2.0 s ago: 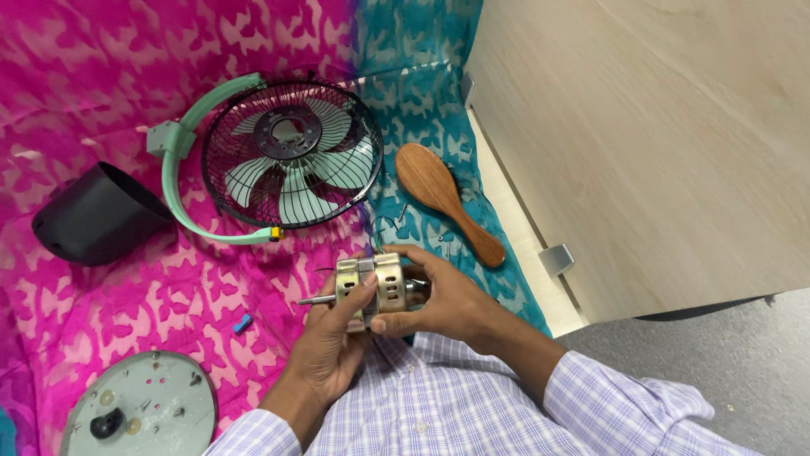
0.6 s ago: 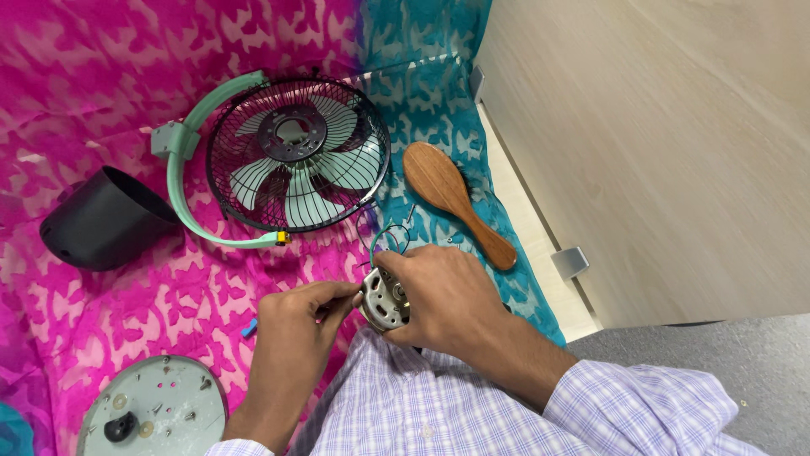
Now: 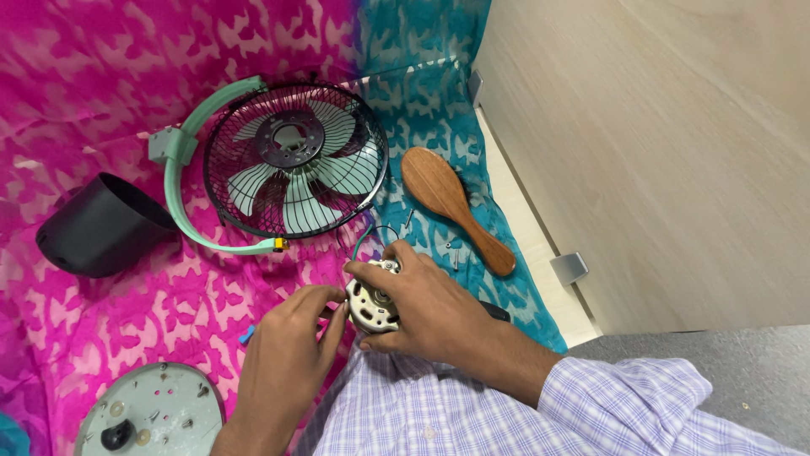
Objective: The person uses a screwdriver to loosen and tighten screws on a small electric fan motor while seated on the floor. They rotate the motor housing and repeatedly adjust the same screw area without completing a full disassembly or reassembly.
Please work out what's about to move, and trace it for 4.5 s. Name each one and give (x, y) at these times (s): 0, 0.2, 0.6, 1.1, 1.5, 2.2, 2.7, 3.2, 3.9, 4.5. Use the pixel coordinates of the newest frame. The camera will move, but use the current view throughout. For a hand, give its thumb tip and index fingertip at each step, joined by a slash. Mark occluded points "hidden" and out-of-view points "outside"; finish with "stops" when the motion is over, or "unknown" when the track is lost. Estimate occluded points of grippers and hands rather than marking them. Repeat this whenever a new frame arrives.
metal fan motor: (373, 301) (370, 301) (369, 296) (373, 297) (389, 286) (372, 314) (377, 315) stops
left hand: (344, 312)/(340, 297) (339, 318)/(334, 300) (346, 323)/(341, 283) (332, 342)/(348, 293) (349, 303)/(340, 263) (399, 346)/(346, 277) (398, 349)/(348, 276) (396, 354)/(357, 278) (400, 347)/(348, 276) (402, 345)/(351, 273)
right hand: (367, 352)/(351, 270) (369, 351)/(344, 270) (352, 341)/(355, 255) (355, 346)/(360, 259) (369, 309)/(393, 253) (374, 331)/(373, 272) (371, 279)/(373, 281) (371, 285)/(371, 252) (369, 284)/(369, 278) (367, 284)/(370, 273)

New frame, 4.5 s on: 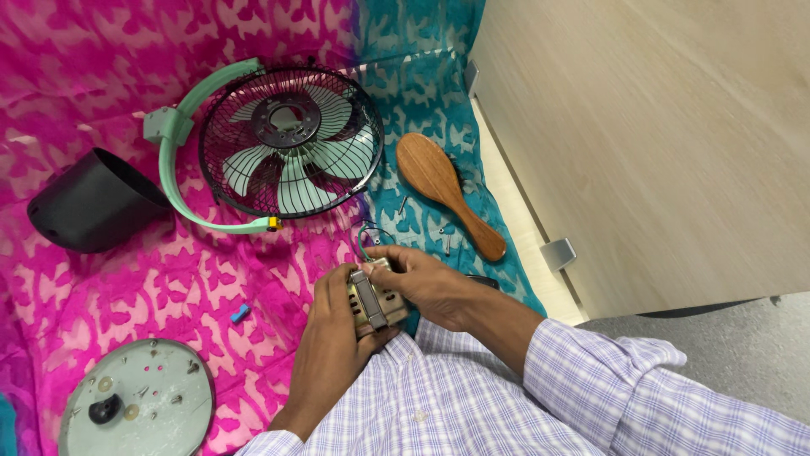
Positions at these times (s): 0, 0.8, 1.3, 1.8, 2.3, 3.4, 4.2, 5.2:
right hand: (364, 268)/(366, 258) (371, 274)/(374, 263) (378, 284)/(376, 271) (371, 265)/(373, 268) (376, 281)/(374, 249) (371, 260)/(374, 257) (369, 265)/(369, 260) (376, 264)/(374, 251)

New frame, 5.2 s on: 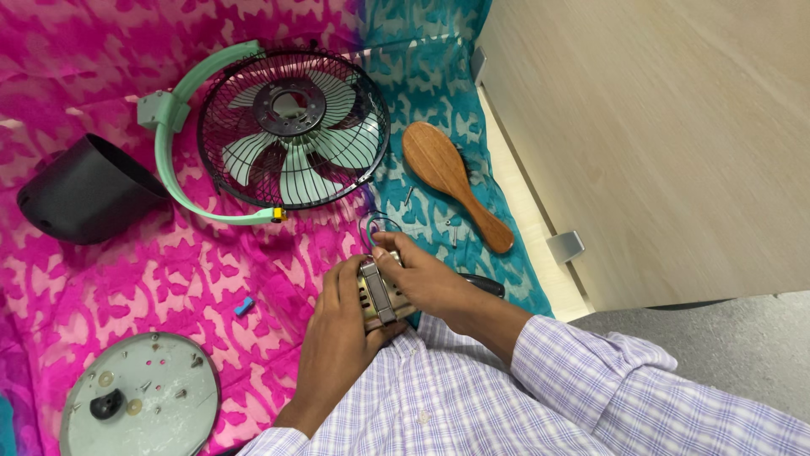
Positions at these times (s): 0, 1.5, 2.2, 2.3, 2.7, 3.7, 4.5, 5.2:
right hand: (377, 254)/(376, 241) (369, 250)/(373, 250) (370, 251)/(371, 239) (375, 253)/(371, 234) (377, 250)/(376, 238) (372, 270)/(377, 227) (372, 249)/(373, 247) (375, 248)/(371, 252)

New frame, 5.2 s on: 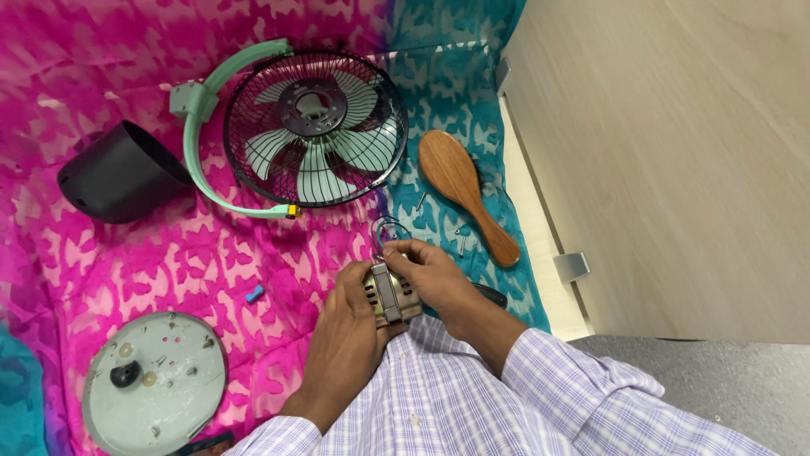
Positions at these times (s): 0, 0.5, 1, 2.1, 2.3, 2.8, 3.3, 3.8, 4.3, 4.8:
metal fan motor: (391, 294) (391, 292) (382, 279) (386, 287) stops
left hand: (404, 326)/(367, 262) (401, 329)/(365, 266) (401, 312)/(357, 266) (384, 324)/(367, 255) stops
right hand: (387, 253)/(382, 256) (389, 250)/(383, 241) (379, 253)/(370, 236) (386, 250)/(386, 242) (387, 261)/(386, 240) (386, 260)/(384, 243) (385, 256)/(384, 240) (387, 253)/(387, 244) stops

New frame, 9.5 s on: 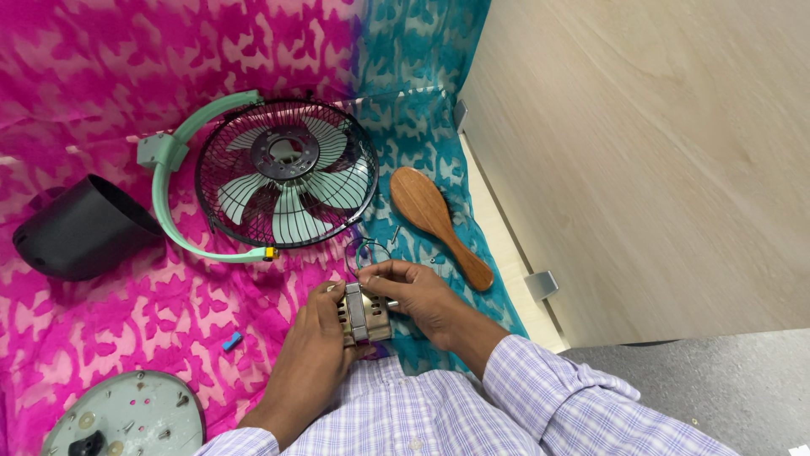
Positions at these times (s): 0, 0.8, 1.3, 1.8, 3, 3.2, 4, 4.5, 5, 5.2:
metal fan motor: (362, 313) (362, 314) (362, 316) (360, 314) (356, 320) (358, 320) (359, 304) (346, 311) (332, 315) (328, 334)
black-handled screwdriver: hidden hidden hidden hidden (432, 320) (432, 320) (407, 295) (412, 272) (426, 236) (410, 246)
left hand: (366, 347)/(338, 287) (365, 350)/(339, 289) (366, 349)/(334, 284) (364, 346)/(333, 282) (369, 356)/(329, 294) (372, 354)/(331, 297) (369, 332)/(359, 267) (346, 347)/(346, 284) (344, 362)/(330, 279) (343, 380)/(326, 290)
right hand: (365, 282)/(361, 280) (366, 281)/(361, 280) (363, 284)/(358, 281) (356, 283)/(367, 279) (387, 266)/(390, 266) (434, 252)/(442, 240) (413, 297)/(423, 278) (418, 280)/(416, 288) (436, 224)/(462, 202) (428, 215)/(445, 209)

